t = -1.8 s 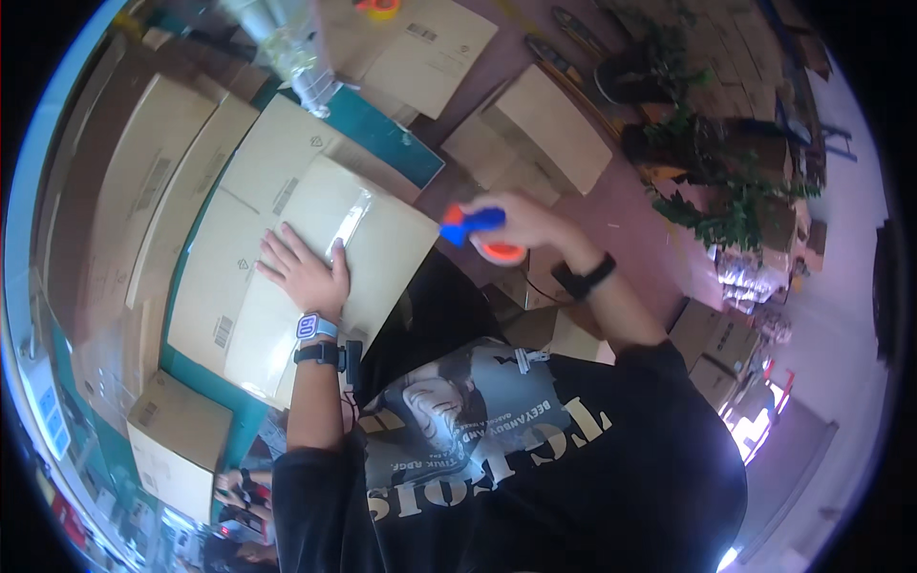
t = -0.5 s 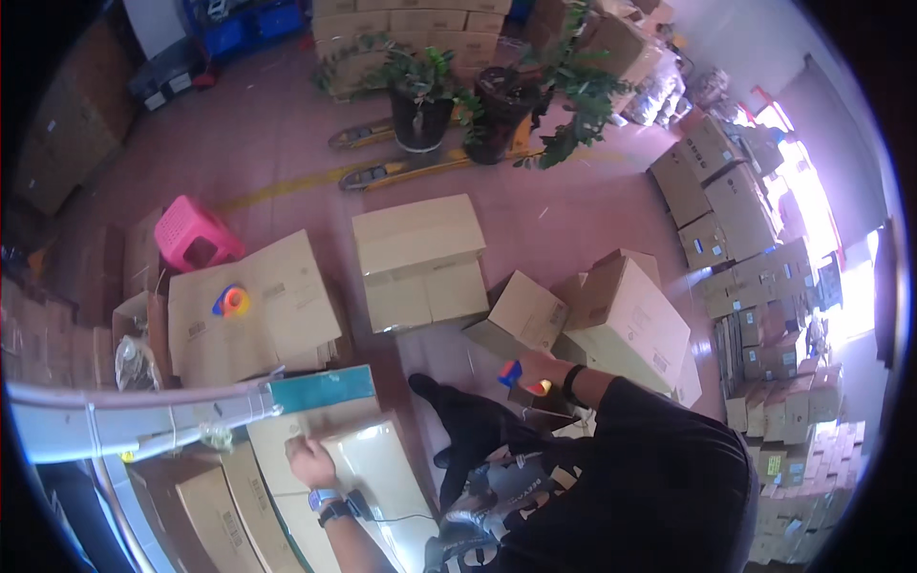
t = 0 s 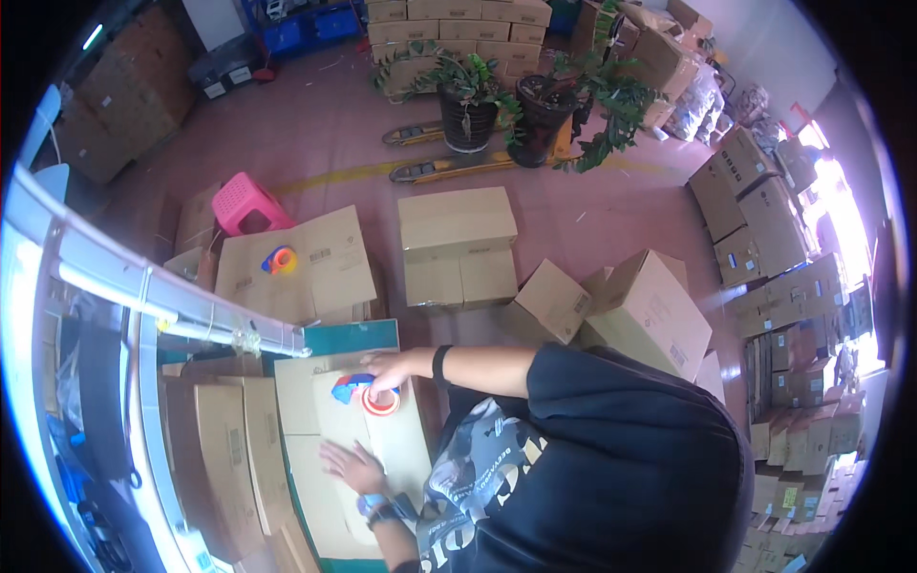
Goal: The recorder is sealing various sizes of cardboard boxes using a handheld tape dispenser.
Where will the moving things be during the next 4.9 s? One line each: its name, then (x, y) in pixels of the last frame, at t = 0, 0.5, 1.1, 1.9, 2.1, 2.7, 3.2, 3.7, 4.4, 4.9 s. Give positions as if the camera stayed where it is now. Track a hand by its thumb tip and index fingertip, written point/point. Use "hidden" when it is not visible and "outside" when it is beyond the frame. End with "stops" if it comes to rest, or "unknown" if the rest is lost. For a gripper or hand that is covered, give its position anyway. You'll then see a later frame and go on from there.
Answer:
blue and orange tape dispenser: (368, 393) (363, 399) (527, 254) (524, 266) (517, 258) (531, 250) (450, 332) (427, 438) (378, 398) (317, 458)
long cardboard box: (370, 451) (368, 458) (469, 244) (460, 258) (455, 258) (440, 266) stops
long cardboard box: (301, 444) (301, 444) (301, 444) (301, 444) (301, 444) (301, 444) (301, 444) (360, 465) (371, 482) (340, 540)
left hand: (355, 445)/(323, 445) (388, 518)/(364, 523) (383, 291)/(373, 302) (402, 283)/(386, 281) (403, 284)/(392, 282) (412, 280)/(394, 266) (407, 451)/(389, 448) (349, 490)/(318, 500) (354, 504)/(343, 516) (355, 560)/(347, 572)
right hand: (373, 393)/(370, 374) (361, 404)/(365, 396) (520, 251)/(518, 257) (523, 263)/(521, 265) (517, 255)/(516, 257) (514, 262)/(514, 258) (455, 334)/(448, 325) (432, 440)/(412, 432) (387, 394)/(365, 393) (333, 441)/(306, 441)

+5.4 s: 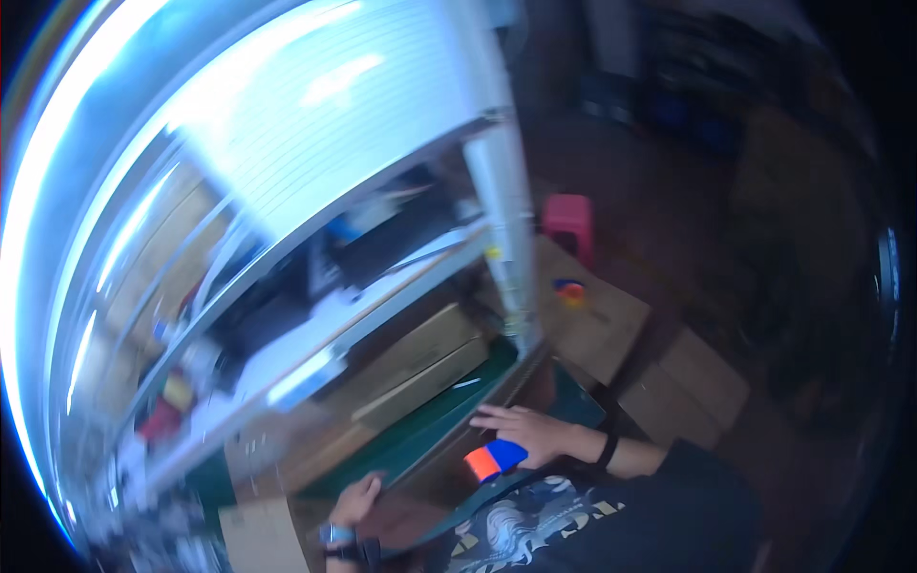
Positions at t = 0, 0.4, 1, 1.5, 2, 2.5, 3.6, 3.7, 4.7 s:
blue and orange tape dispenser: (496, 460) (524, 453) (470, 453) (389, 378) (471, 421) (460, 414) (507, 500) (537, 519) (405, 541)
long cardboard box: (451, 466) (506, 414) (478, 421) (445, 448) (450, 458) (452, 460) (533, 448) (468, 444) (361, 525)
left hand: (380, 481)/(382, 474) (350, 503)/(337, 494) (396, 516)/(386, 516) (407, 498)/(386, 473) (397, 485)/(355, 472) (380, 480)/(362, 471) (371, 523)/(359, 509) (358, 534)/(345, 524) (323, 545)/(324, 533)
right hand: (516, 461)/(508, 440) (545, 459)/(533, 437) (485, 448)/(487, 450) (411, 384)/(412, 387) (471, 421)/(460, 411) (464, 424)/(459, 407) (516, 520)/(523, 493) (547, 538)/(549, 512) (414, 556)/(414, 533)

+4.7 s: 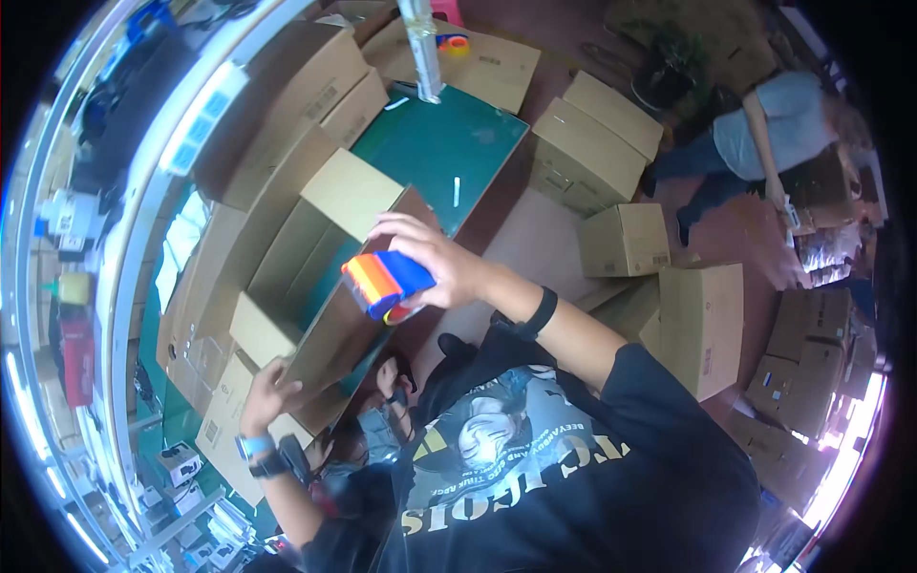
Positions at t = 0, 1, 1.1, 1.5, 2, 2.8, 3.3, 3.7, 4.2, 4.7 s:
blue and orange tape dispenser: (385, 284) (364, 275) (368, 274) (354, 282) (412, 207) (328, 260) (317, 267) (309, 290) (289, 311) (438, 127)
long cardboard box: (322, 279) (330, 265) (337, 262) (344, 263) (333, 263) (309, 274) (309, 274) (356, 252) (341, 214) (360, 207)
left hand: (298, 385)/(292, 368) (263, 329)/(242, 326) (256, 321)/(234, 329) (241, 325)/(235, 354) (256, 326)/(255, 350) (288, 305)/(295, 304) (283, 325)/(294, 327) (322, 342)/(329, 344) (324, 342)/(272, 307) (309, 319)/(280, 284)
right hand: (406, 302)/(391, 260) (374, 291)/(360, 254) (378, 290)/(365, 253) (371, 297)/(355, 255) (416, 218)/(402, 187) (343, 258)/(323, 248) (335, 260)/(313, 251) (329, 278)/(308, 268) (326, 297)/(290, 300) (457, 133)/(435, 127)

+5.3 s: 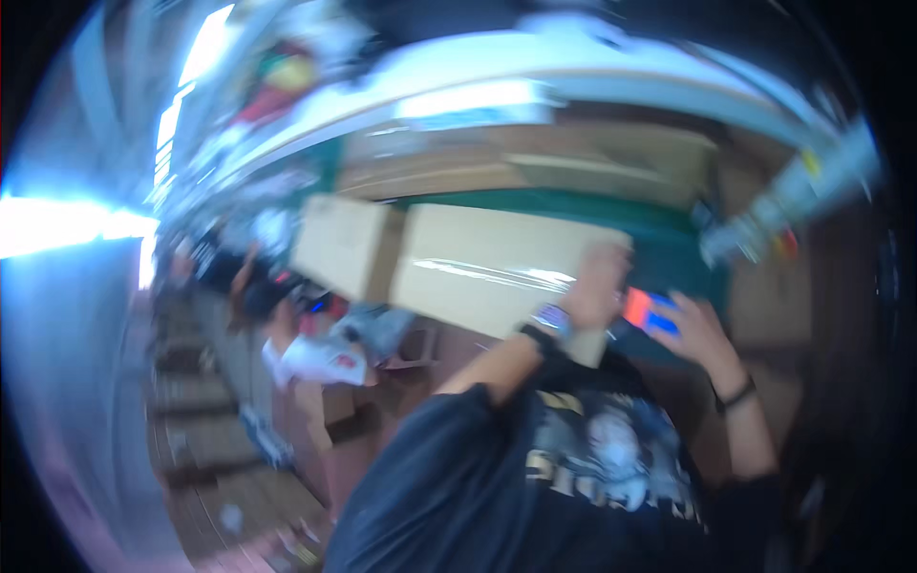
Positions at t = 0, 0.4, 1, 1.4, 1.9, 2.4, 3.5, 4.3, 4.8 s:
blue and orange tape dispenser: (652, 312) (636, 310) (660, 337) (661, 253) (642, 281) (580, 377) (571, 352) (690, 243) (706, 275)
long cardboard box: (504, 279) (501, 272) (504, 269) (536, 274) (524, 276) (531, 272) (512, 302) (606, 341) (605, 334)
left hand: (617, 295)/(625, 262) (631, 295)/(630, 252) (622, 273)/(621, 253) (589, 347)/(604, 285) (574, 349)/(604, 296) (588, 355)/(614, 336) (428, 274)/(424, 276) (645, 304)/(617, 263) (641, 295)/(614, 255)
right hand: (652, 333)/(654, 306) (632, 328)/(638, 307) (655, 336)/(666, 329) (666, 251)/(667, 241) (634, 290)/(652, 286) (558, 389)/(582, 384) (577, 362)/(566, 340) (690, 232)/(686, 223) (705, 275)/(705, 259)

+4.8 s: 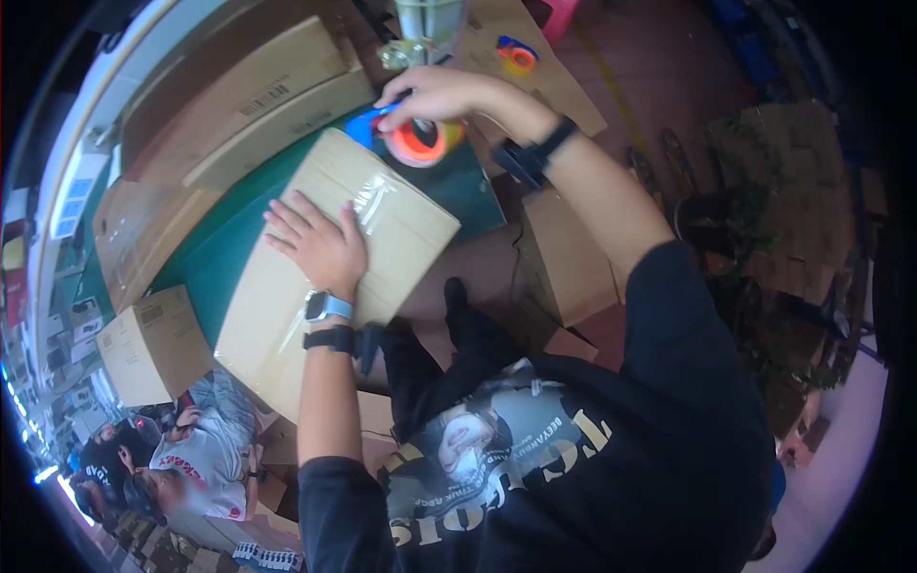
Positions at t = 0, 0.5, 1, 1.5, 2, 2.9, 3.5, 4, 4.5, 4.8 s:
blue and orange tape dispenser: (407, 133) (523, 268) (499, 300) (501, 247) (350, 194) (577, 351) (553, 387) (470, 230) (436, 199) (399, 210)
long cardboard box: (332, 272) (348, 275) (307, 277) (307, 272) (304, 305) (448, 289) (645, 252) stops
left hand: (353, 204)/(297, 190) (448, 227)/(439, 194) (434, 193)/(424, 182) (359, 140)/(317, 120) (270, 382)/(271, 381) (301, 303)/(301, 278) (544, 275)/(543, 259) (301, 372)/(292, 372) (308, 395)/(307, 398) (88, 293)/(94, 308)
right hand: (402, 133)/(398, 119) (508, 274)/(505, 240) (503, 308)/(506, 291) (504, 252)/(493, 227) (379, 184)/(359, 163) (567, 353)/(563, 332) (543, 389)/(545, 382) (473, 237)/(476, 223) (444, 211)/(459, 196) (412, 214)/(417, 192)

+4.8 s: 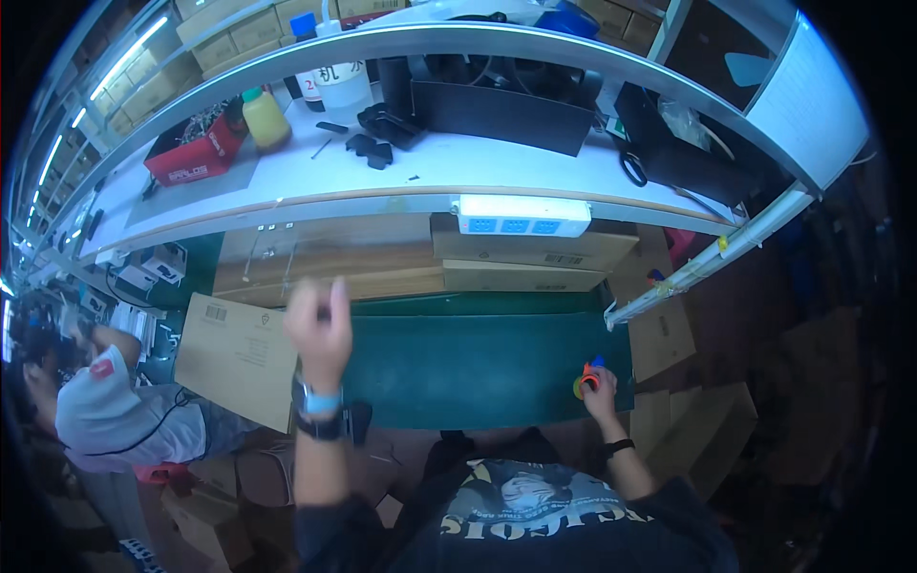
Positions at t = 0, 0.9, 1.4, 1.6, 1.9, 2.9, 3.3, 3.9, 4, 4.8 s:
small black plastic cover: (377, 153) (439, 224) (523, 413) (526, 430) (517, 427) (501, 434) hidden hidden hidden hidden
small black plastic cover: (360, 143) (360, 143) (360, 143) (360, 143) (360, 143) (360, 143) (360, 143) (341, 148) (345, 151) (350, 433)
left hand: (347, 285)/(340, 304) (430, 245)/(426, 213) (507, 424)/(521, 391) (508, 444)/(523, 408) (513, 437)/(512, 408) (489, 413)/(538, 410) (493, 410)/(532, 388) (351, 155)/(347, 131) (360, 164)/(356, 131) (290, 260)/(281, 237)
right hand: (587, 384)/(596, 369) (528, 329)/(527, 325) (547, 243)/(533, 260) (541, 272)/(523, 286) (482, 330)/(482, 327) (415, 374)/(423, 356) (420, 378)/(435, 367) (439, 341)/(450, 337) (435, 323)/(447, 320) (364, 459)/(346, 404)

